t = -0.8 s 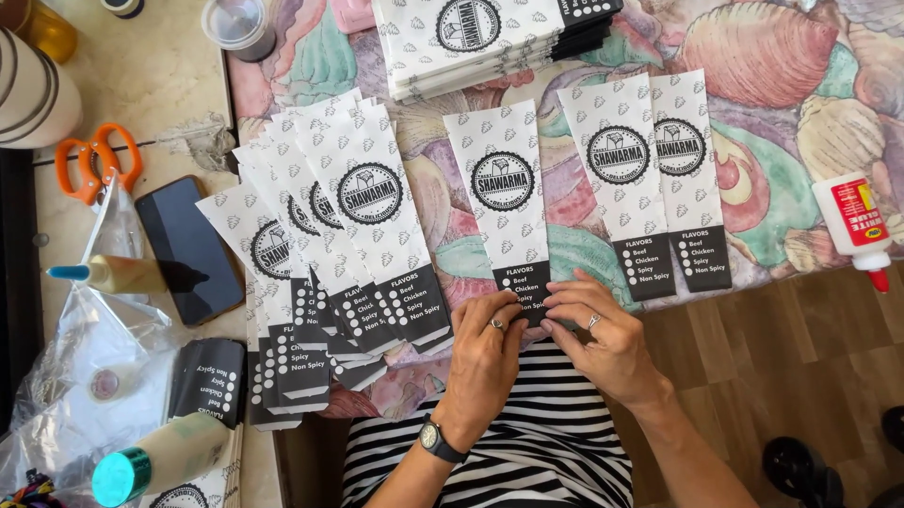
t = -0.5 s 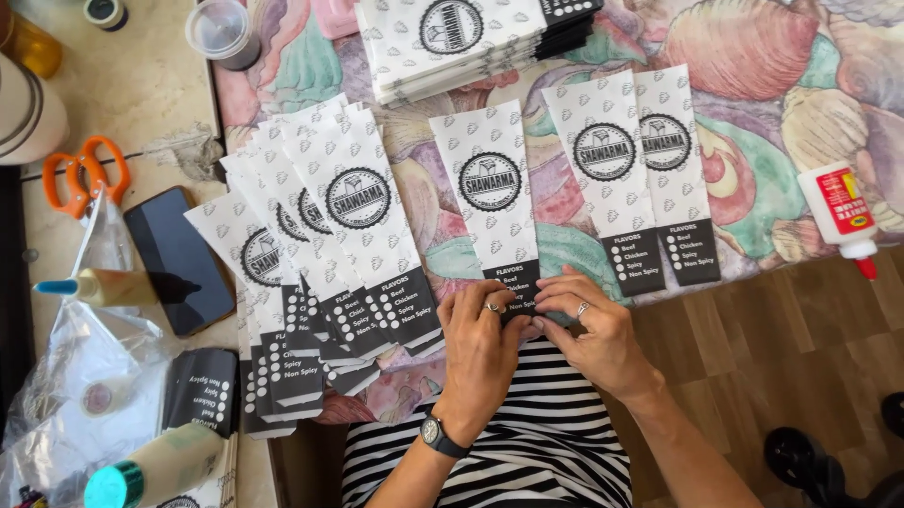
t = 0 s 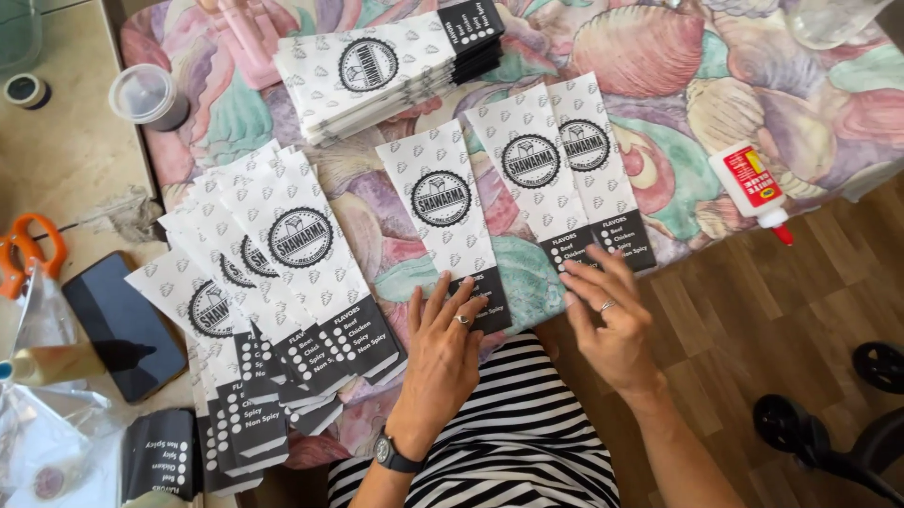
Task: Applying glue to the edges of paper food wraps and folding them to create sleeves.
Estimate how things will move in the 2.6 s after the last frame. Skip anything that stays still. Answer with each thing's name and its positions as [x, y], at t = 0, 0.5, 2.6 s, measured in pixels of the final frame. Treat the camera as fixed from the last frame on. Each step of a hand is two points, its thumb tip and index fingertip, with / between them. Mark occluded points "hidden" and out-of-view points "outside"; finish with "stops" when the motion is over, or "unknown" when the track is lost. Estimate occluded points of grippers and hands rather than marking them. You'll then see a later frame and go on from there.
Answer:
black and white shawarma paper wrap: [448, 226] [500, 206] [489, 214]
black and white shawarma paper wrap: [312, 262] [312, 262] [357, 257]
left hand: [471, 329]/[485, 301] [530, 314]/[539, 285] [400, 317]/[377, 275]
right hand: [564, 293]/[560, 275] [575, 290]/[574, 273] [737, 190]/[755, 242]

